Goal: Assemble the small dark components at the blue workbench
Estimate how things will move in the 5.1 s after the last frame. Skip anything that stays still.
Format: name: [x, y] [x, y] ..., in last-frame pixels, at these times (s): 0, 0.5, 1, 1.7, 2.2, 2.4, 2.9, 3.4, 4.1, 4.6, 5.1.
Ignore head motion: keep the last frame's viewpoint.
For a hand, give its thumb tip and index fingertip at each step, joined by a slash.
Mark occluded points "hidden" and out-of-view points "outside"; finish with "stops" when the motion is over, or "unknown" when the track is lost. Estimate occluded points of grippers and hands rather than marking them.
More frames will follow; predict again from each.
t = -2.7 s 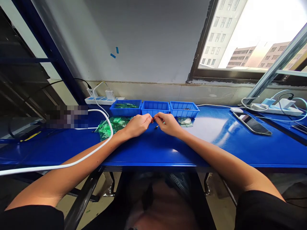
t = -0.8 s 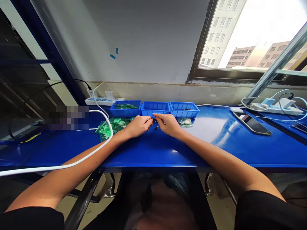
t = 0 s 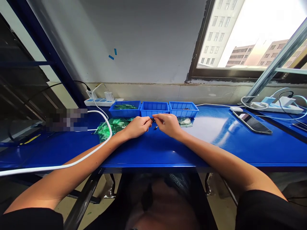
right hand: [156, 118]/[151, 117] [155, 119]/[152, 119] [155, 116]/[154, 118] [157, 119]/[154, 119] [155, 120]/[153, 120] [155, 118]/[153, 121] [154, 120]/[151, 120] [154, 120]/[152, 120] [155, 123]/[153, 125] [156, 120]/[153, 122] [155, 118]/[153, 119]

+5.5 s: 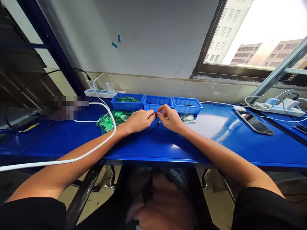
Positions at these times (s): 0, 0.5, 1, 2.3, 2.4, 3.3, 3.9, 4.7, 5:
small dark component assembly: [156, 114] [163, 107] [172, 102] hidden hidden hidden hidden hidden hidden
small black cylindrical component: [158, 123] [158, 123] [158, 123] [156, 118] stops
left hand: [154, 116]/[152, 122] [155, 119]/[155, 117] [155, 128]/[156, 123] [151, 122]/[154, 121] [153, 120]/[155, 119] [154, 118]/[154, 116] stops
right hand: [157, 114]/[157, 113] [165, 107]/[163, 108] [173, 103]/[170, 103] [157, 121]/[156, 121] [158, 119]/[157, 119] [158, 117]/[156, 117] stops

